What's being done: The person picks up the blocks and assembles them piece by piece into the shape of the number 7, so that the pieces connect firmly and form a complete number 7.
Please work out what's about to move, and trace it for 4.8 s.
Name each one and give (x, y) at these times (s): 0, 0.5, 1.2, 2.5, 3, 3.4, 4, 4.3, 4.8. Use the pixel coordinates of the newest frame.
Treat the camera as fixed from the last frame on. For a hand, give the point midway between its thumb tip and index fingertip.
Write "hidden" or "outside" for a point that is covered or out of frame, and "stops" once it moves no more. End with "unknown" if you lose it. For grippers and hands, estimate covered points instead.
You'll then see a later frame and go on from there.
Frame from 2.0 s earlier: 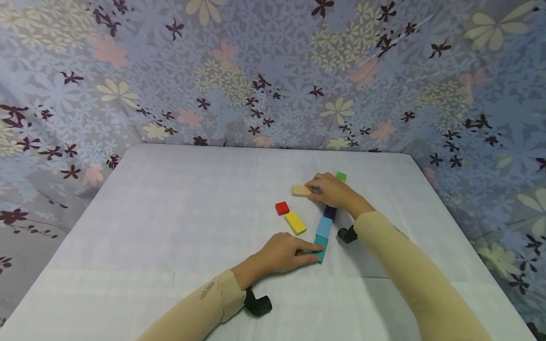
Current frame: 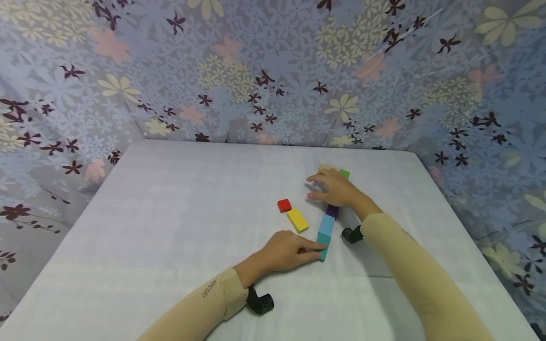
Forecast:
yellow rectangular block: (298, 220) (298, 220) (304, 206) (309, 167) (309, 167) (310, 168) (310, 169) (306, 167) (306, 167)
right hand: (314, 188) (299, 215) (310, 208) (316, 168) (319, 168) (321, 169) (321, 170) (304, 181) (290, 203)

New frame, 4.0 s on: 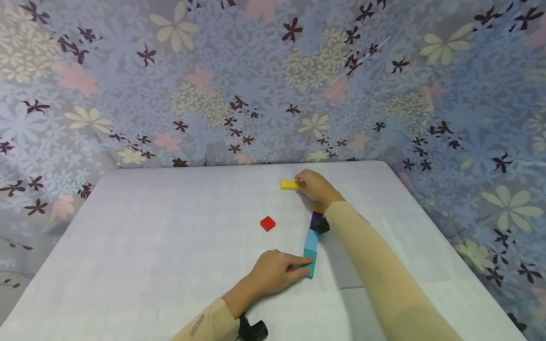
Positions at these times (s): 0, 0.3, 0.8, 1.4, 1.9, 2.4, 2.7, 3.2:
red square block: (268, 224) (268, 224) (268, 224) (267, 194) (274, 183) stops
right hand: (301, 184) (285, 197) (273, 220) (274, 195) (281, 183) (283, 183) stops

